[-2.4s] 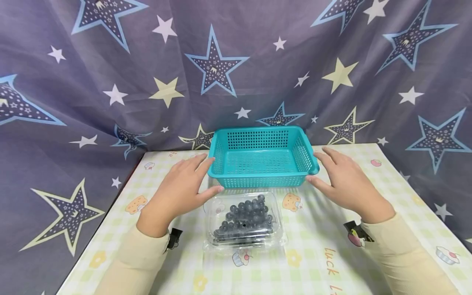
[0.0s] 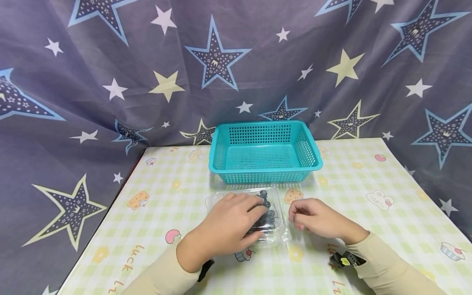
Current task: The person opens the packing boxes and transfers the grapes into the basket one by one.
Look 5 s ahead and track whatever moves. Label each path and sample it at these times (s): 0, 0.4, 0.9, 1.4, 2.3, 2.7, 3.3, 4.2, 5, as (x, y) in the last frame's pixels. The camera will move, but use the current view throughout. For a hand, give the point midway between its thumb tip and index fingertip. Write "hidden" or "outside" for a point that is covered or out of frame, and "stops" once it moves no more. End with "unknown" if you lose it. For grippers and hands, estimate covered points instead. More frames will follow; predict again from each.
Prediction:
left hand: (258, 221) (262, 225) (264, 228) (264, 229) (261, 220) (261, 220) (261, 218) (254, 215) (245, 217)
right hand: (286, 219) (288, 222) (288, 226) (288, 230) (282, 231) stops

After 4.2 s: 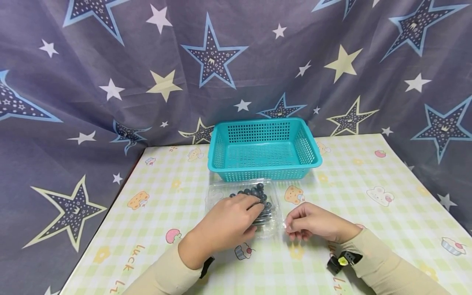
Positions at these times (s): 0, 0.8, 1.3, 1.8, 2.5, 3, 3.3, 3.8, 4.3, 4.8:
left hand: (253, 214) (244, 216) (232, 213) (233, 217) (233, 216) (233, 216) (231, 215) (232, 211) (231, 207) (228, 201)

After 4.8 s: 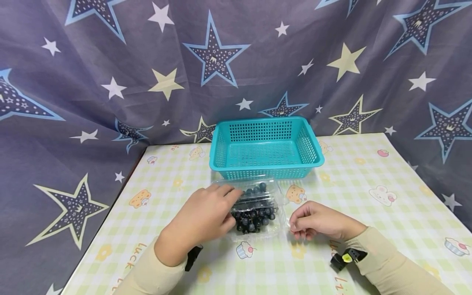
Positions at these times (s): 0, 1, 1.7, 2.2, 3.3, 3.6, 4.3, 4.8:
left hand: (230, 200) (221, 190) (221, 188) (217, 181) (213, 171) (209, 171) (208, 168) (207, 166)
right hand: (286, 229) (287, 230) (287, 231) (289, 234) (288, 234) (290, 233) (289, 223) (287, 215)

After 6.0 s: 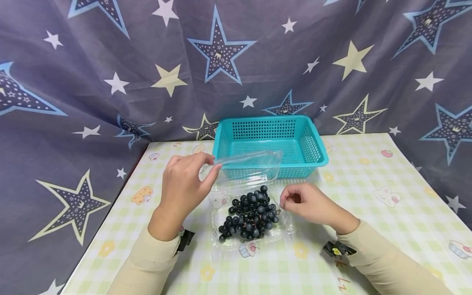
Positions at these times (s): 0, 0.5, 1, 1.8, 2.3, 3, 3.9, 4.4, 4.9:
right hand: (277, 205) (274, 208) (274, 211) (272, 211) (273, 209) (273, 214) stops

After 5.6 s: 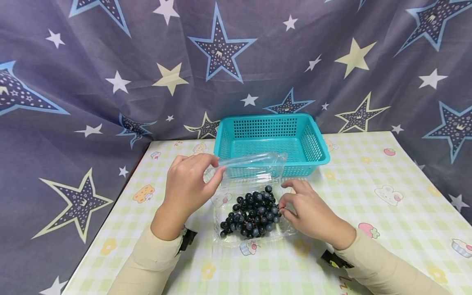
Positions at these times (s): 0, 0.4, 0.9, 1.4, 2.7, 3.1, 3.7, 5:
large bunch of dark grapes: (251, 220) (251, 220) (253, 219) (255, 217) (261, 214) (263, 213) (268, 211) (282, 200)
right hand: (276, 210) (273, 209) (271, 206) (270, 203) (274, 195) (276, 193) (278, 190) (292, 179)

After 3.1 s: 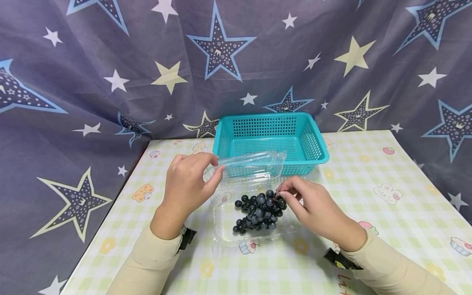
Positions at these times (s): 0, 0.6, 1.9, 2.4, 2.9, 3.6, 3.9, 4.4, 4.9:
large bunch of dark grapes: (262, 212) (267, 210) (281, 199) (284, 193) (291, 184) (299, 173) (301, 168) (308, 159) (312, 155)
right hand: (275, 192) (277, 189) (291, 178) (296, 173) (304, 167) (315, 159) (321, 155) (327, 150) (333, 146)

